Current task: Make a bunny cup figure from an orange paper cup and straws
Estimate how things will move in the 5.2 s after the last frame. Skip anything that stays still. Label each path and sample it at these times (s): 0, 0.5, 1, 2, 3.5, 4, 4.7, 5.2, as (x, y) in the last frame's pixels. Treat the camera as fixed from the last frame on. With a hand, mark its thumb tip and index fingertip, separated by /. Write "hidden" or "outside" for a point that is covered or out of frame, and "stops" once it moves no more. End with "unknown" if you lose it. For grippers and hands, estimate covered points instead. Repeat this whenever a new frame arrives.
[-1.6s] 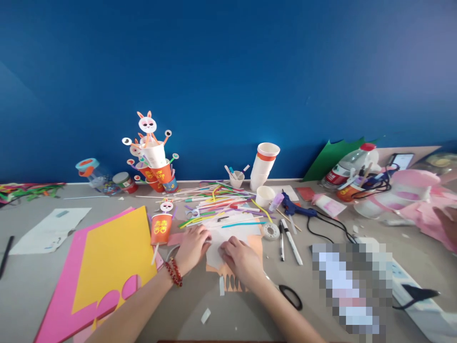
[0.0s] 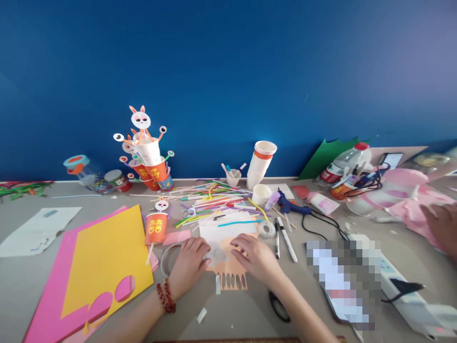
white marker with green end: hidden hidden hidden hidden hidden (244, 254) (298, 241) (255, 259)
green marker cap: hidden hidden hidden hidden hidden (221, 253) (220, 227) (219, 214)
left hand: (208, 258)/(211, 253) (205, 251)/(207, 255) (200, 249)/(202, 257) (209, 255)/(214, 257) (194, 199)/(193, 193) (219, 254)/(222, 252) (213, 224)/(212, 228) (209, 227)/(213, 223)
right hand: (235, 249)/(231, 246) (250, 209)/(247, 213) (221, 209)/(218, 210) (212, 254)/(215, 258) (237, 256)/(240, 265) (235, 246)/(229, 245) (290, 227)/(283, 239) (243, 252)/(239, 258)

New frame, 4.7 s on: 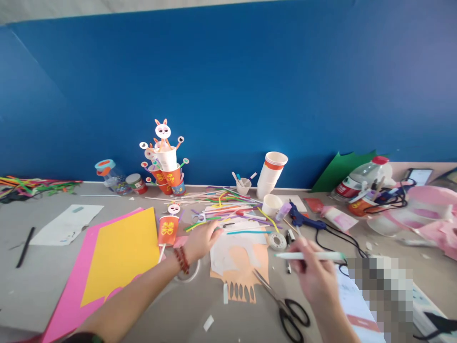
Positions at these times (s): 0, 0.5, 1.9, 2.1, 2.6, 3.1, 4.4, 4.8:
white marker with green end: (310, 255) (264, 271) (232, 259) stops
green marker cap: (229, 236) (229, 222) stops
left hand: (222, 231)/(221, 236) (219, 234)/(223, 231) (210, 274)/(218, 268) stops
right hand: (302, 239)/(294, 252) (252, 262)/(247, 268) (225, 258)/(226, 264) (225, 258)/(225, 264) (224, 257)/(224, 264) (224, 257)/(225, 264) stops

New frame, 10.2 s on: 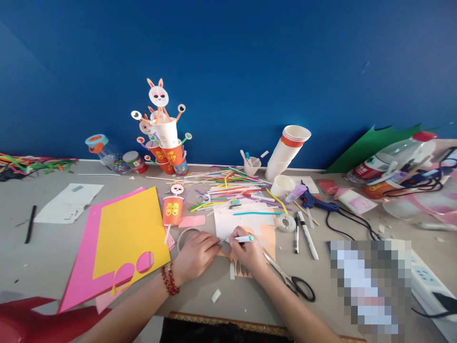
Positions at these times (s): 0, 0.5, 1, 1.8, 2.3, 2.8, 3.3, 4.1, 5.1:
white marker with green end: (240, 239) (239, 240) (239, 240) (237, 241) (238, 240) (239, 241) (238, 241) (239, 240) (251, 235)
right hand: (232, 237)/(234, 245) (232, 236)/(233, 244) (231, 238)/(233, 246) (230, 239)/(230, 245) (230, 238)/(231, 244) (231, 238)/(232, 245) (231, 238)/(233, 245) (232, 237)/(234, 245) (239, 230)/(238, 235)

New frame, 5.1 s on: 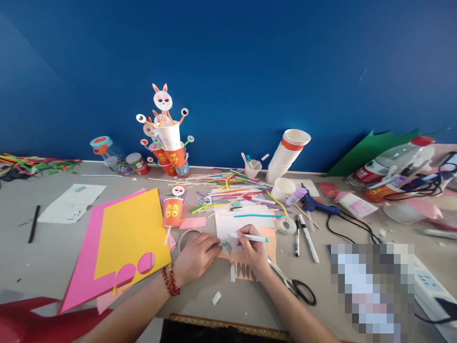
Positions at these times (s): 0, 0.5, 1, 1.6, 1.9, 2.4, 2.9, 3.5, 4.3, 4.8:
left hand: (217, 253)/(224, 249) (218, 256)/(228, 252) (225, 258)/(234, 252) stops
right hand: (240, 232)/(239, 237) (244, 235)/(244, 239) (241, 239)/(244, 245) (240, 240)/(242, 245) (240, 240)/(241, 245) (239, 241)/(241, 246) (240, 240)/(242, 246) (243, 239)/(245, 246) (243, 239)/(245, 246) (239, 241)/(241, 246)

